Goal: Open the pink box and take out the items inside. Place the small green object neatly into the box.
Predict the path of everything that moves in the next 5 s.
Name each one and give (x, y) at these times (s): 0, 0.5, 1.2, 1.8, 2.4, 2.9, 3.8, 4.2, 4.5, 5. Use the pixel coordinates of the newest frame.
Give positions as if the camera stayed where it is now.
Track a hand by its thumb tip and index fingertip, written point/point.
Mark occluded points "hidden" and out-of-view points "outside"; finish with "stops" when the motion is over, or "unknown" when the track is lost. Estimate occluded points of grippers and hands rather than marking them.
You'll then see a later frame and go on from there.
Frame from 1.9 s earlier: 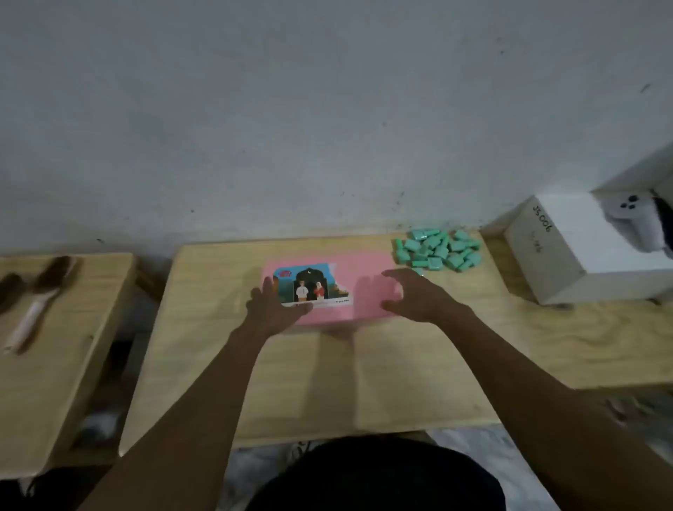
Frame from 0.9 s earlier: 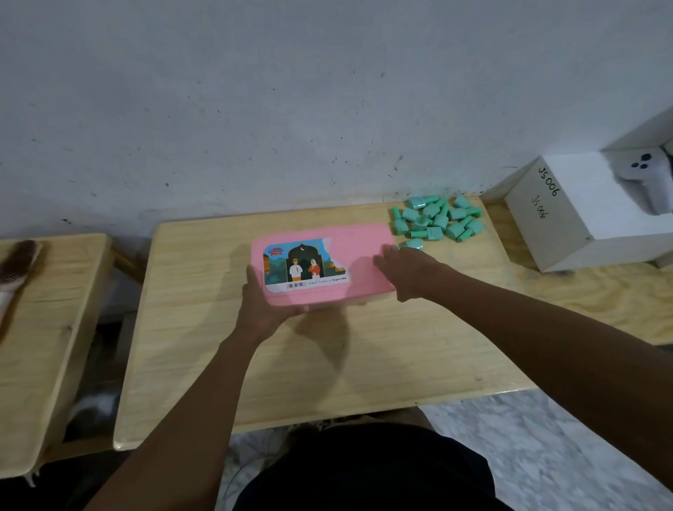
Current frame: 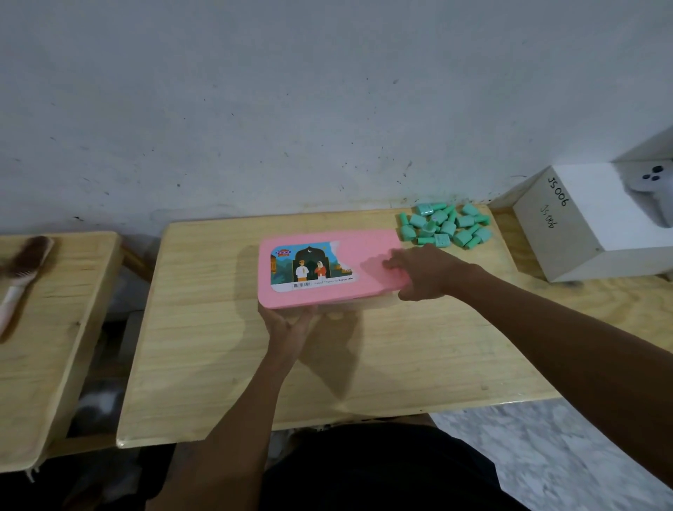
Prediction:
pink plastic lid: (333, 268) (324, 226) (274, 179) (207, 299) (229, 306) (224, 301) stops
left hand: (319, 303)/(273, 285) (320, 302)/(268, 293) (248, 240)/(261, 242) (158, 314)/(163, 312) (250, 328)/(230, 312) (255, 281)/(250, 278) (262, 289)/(268, 296) (262, 288)/(266, 292) (262, 288)/(267, 293) (268, 273)/(258, 264)
right hand: (400, 291)/(383, 258) (396, 214)/(388, 208) (348, 218)/(339, 214) (305, 309)/(298, 302) (316, 306)/(307, 301) (328, 305)/(320, 300) (344, 280)/(363, 259) (318, 274)/(332, 262) (316, 286)/(323, 264) (375, 268)/(369, 258)

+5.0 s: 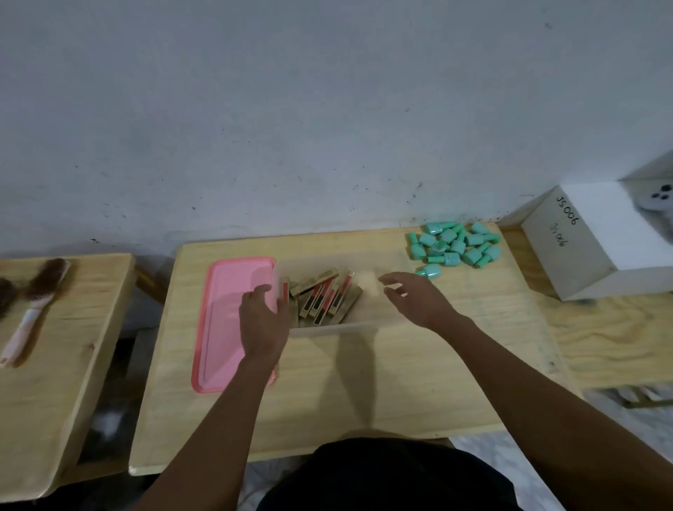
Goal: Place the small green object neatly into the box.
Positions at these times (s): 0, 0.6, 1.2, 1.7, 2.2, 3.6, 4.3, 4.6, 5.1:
green nail polish bottle: (430, 271) (430, 271) (430, 271) (433, 254) (373, 251) (376, 265) stops
green nail polish bottle: (435, 250) (435, 250) (435, 250) (449, 242) (393, 258) (387, 269) stops
left hand: (281, 296)/(271, 287) (441, 278)/(437, 267) (424, 270)/(415, 271) (432, 243)/(423, 245) (374, 241)/(367, 247) (382, 260)/(378, 264) (383, 255)/(371, 256) (423, 239)/(416, 240) (413, 241)/(395, 246)
right hand: (386, 289)/(379, 279) (487, 291)/(479, 287) (438, 245)/(435, 235) (463, 230)/(461, 229) (403, 245)/(402, 239) (397, 267)/(398, 262) (442, 266)/(443, 259) (474, 272)/(471, 267) (441, 263)/(436, 260)

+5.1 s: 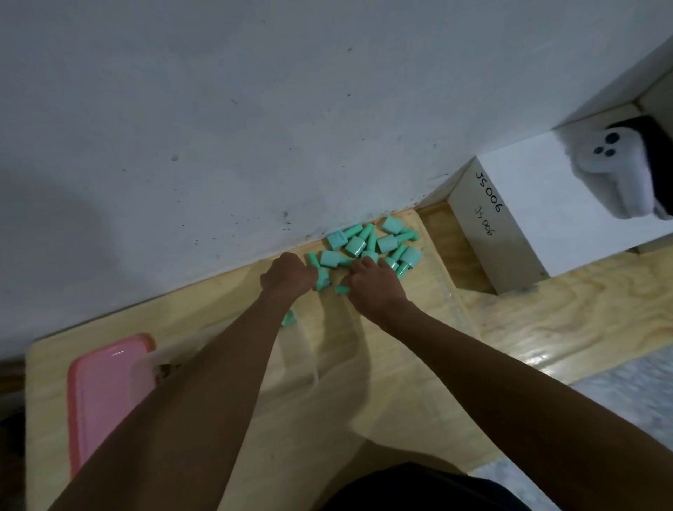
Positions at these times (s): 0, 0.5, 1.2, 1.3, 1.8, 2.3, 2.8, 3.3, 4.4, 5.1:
green nail polish bottle: (320, 274) (316, 269) (259, 328) (244, 344) (254, 349) (263, 343) (265, 334) (270, 330) hidden hidden
green nail polish bottle: (349, 288) (363, 290) (310, 327) (301, 335) (277, 342) (281, 332) (280, 335) (280, 333) hidden hidden
green nail polish bottle: (409, 259) (409, 259) (409, 259) (409, 259) (409, 259) (409, 259) (409, 259) (409, 259) (409, 259) (400, 273)
left hand: (313, 267)/(297, 271) (325, 258)/(315, 268) (253, 301)/(253, 299) (249, 319)/(236, 317) (253, 349)/(249, 337) (265, 350)/(264, 339) (266, 339)/(263, 328) (271, 335)/(267, 324) (312, 309)/(304, 297) (339, 272)/(343, 258)
right hand: (350, 288)/(347, 280) (357, 277)/(364, 272) (311, 308)/(313, 300) (301, 315)/(305, 305) (280, 335)/(287, 326) (283, 329)/(292, 313) (287, 330)/(292, 316) (285, 329)/(292, 316) (415, 308)/(417, 301) (403, 278)/(404, 255)

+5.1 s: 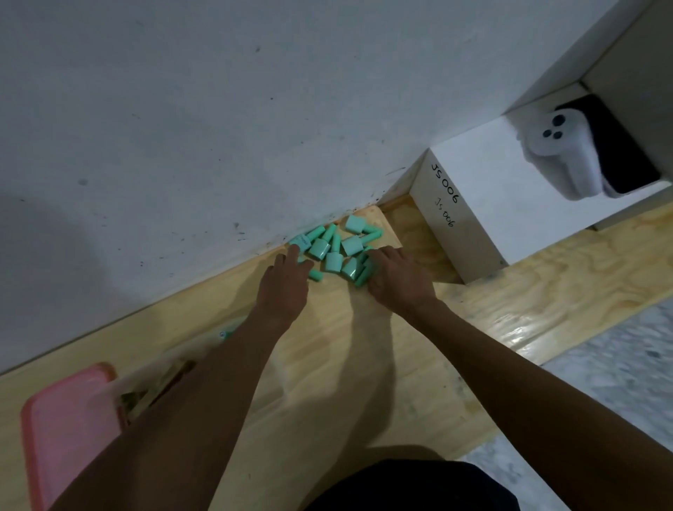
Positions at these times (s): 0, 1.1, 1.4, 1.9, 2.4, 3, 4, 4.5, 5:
green nail polish bottle: (308, 271) (265, 327) (222, 379) (201, 403) (226, 376) (235, 361) stops
green nail polish bottle: (367, 272) (321, 319) (286, 352) (244, 364) (253, 358) (253, 359) (254, 351) stops
left hand: (304, 277)/(308, 262) (262, 315)/(266, 306) (216, 360)/(216, 355) (190, 390)/(194, 382) (230, 378)/(228, 366) (239, 365)/(239, 352) (242, 363)/(225, 348) (319, 304)/(315, 283) (338, 253)/(336, 239)
right hand: (370, 277)/(369, 254) (321, 309)/(317, 306) (275, 334)/(279, 343) (239, 366)/(239, 347) (254, 356)/(250, 348) (255, 354)/(250, 345) (301, 350)/(297, 336) (388, 281)/(380, 268) (367, 268)/(360, 255)

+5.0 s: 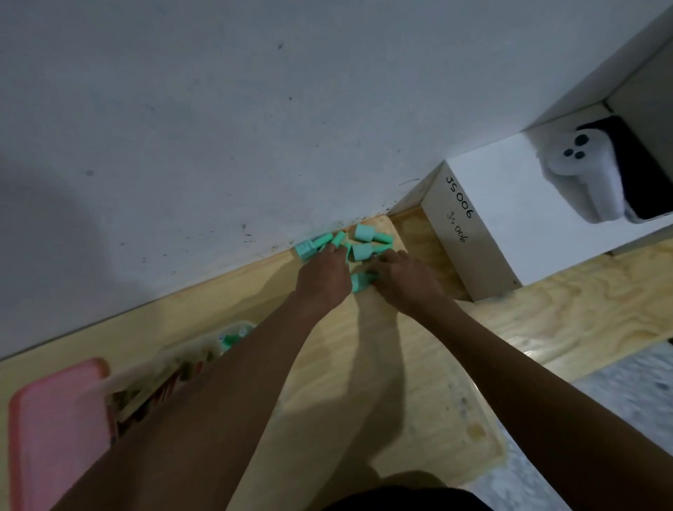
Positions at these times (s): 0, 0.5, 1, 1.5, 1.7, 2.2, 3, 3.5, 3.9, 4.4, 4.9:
green nail polish bottle: (345, 254) (342, 268) (279, 308) (211, 400) (207, 415) (231, 401) (239, 382) (237, 381) (236, 381) (236, 379) hidden
green nail polish bottle: (362, 280) (380, 276) (333, 307) (261, 394) (253, 391) (253, 377) (253, 376) (254, 378) (252, 379) (251, 376) hidden
left hand: (345, 262)/(343, 247) (348, 273)/(346, 271) (270, 295)/(277, 289) (193, 397)/(192, 380) (192, 408)/(192, 398) (234, 410)/(234, 390) (242, 392)/(244, 371) (234, 388)/(238, 365) (236, 389)/(238, 365) (243, 388)/(242, 365) (250, 373)/(242, 363)
right hand: (374, 278)/(367, 265) (389, 272)/(391, 269) (348, 281)/(355, 305) (261, 374)/(279, 376) (249, 379)/(268, 376) (252, 378)/(266, 361) (253, 380)/(259, 362) (255, 375)/(258, 360) (256, 375)/(258, 359) (257, 376)/(259, 359) (356, 317)/(353, 303)

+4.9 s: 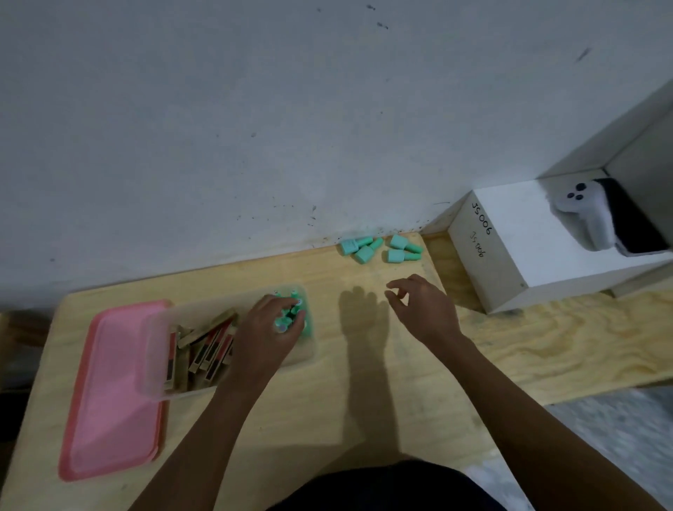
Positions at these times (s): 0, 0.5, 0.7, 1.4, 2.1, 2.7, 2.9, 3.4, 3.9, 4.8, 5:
green nail polish bottle: (403, 243) (403, 243) (411, 246) (399, 259) (359, 240) (279, 303) (274, 324) (277, 336) (286, 338) stops
green nail polish bottle: (400, 256) (400, 256) (409, 258) (420, 269) (412, 255) (318, 307) (300, 334) stops
left hand: (301, 313)/(296, 304) (395, 242)/(403, 233) (403, 244)/(418, 230) (398, 250)/(404, 246) (367, 237)/(363, 240) (277, 297)/(276, 297) (269, 319)/(268, 316) (277, 342)/(275, 336) (288, 346)/(289, 339) stops
right hand: (388, 293)/(386, 283) (423, 260)/(416, 249) (416, 266)/(410, 249) (435, 275)/(434, 273) (435, 259)/(429, 258) (336, 292)/(337, 298) (306, 321)/(314, 327) (302, 331)/(309, 331) stops

